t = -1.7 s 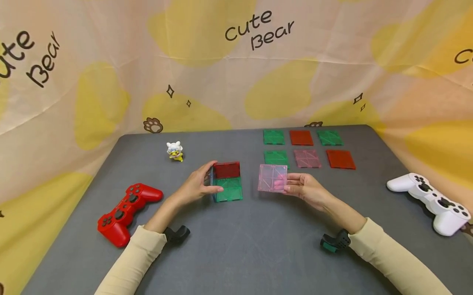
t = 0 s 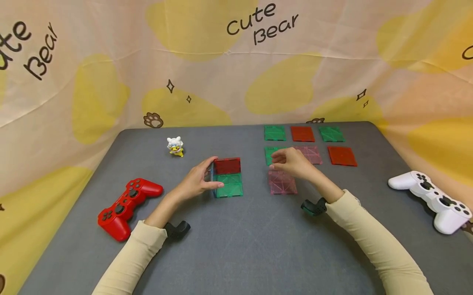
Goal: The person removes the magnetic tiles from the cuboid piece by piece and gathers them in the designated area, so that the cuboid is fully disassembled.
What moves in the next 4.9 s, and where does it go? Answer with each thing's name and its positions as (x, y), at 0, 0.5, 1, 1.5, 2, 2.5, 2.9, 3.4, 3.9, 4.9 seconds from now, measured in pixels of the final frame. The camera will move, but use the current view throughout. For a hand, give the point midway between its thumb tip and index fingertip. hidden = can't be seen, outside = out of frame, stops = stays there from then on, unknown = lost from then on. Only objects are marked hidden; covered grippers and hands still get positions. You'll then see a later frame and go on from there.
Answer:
translucent red square tile: (228, 166) (227, 166) (227, 166) (228, 165) (231, 164) (236, 150) (253, 136) (288, 151) (322, 178) (317, 180)
right hand: (269, 163) (232, 162) (232, 166) (232, 165) (235, 163) (240, 152) (256, 141) (294, 156) (330, 180) (329, 184)

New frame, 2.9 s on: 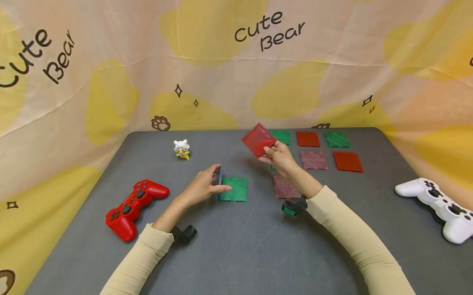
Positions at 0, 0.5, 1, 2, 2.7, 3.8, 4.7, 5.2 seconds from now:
translucent red square tile: (259, 140) (294, 155) (328, 182) (322, 185) stops
translucent green square tile: (234, 189) (234, 189) (234, 189) (234, 189) (234, 188) (246, 134) (287, 135) (344, 158)
translucent blue square tile: (218, 179) (218, 179) (218, 179) (219, 180) (217, 179) (215, 134) (224, 141) (225, 144)
right hand: (262, 145) (299, 160) (335, 184) (335, 189) (242, 190) (257, 135) (299, 139) (356, 164)

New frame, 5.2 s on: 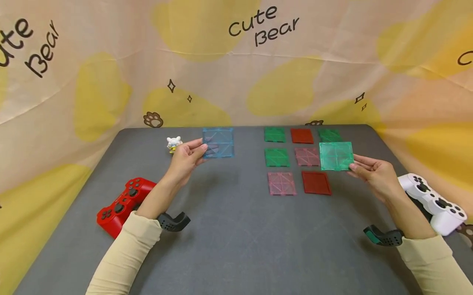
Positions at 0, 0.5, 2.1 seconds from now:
translucent green square tile: (336, 156) (352, 182) hidden
translucent blue square tile: (218, 142) (221, 146) (274, 213)
left hand: (205, 142) (209, 147) (260, 209)
right hand: (349, 161) (363, 184) unknown

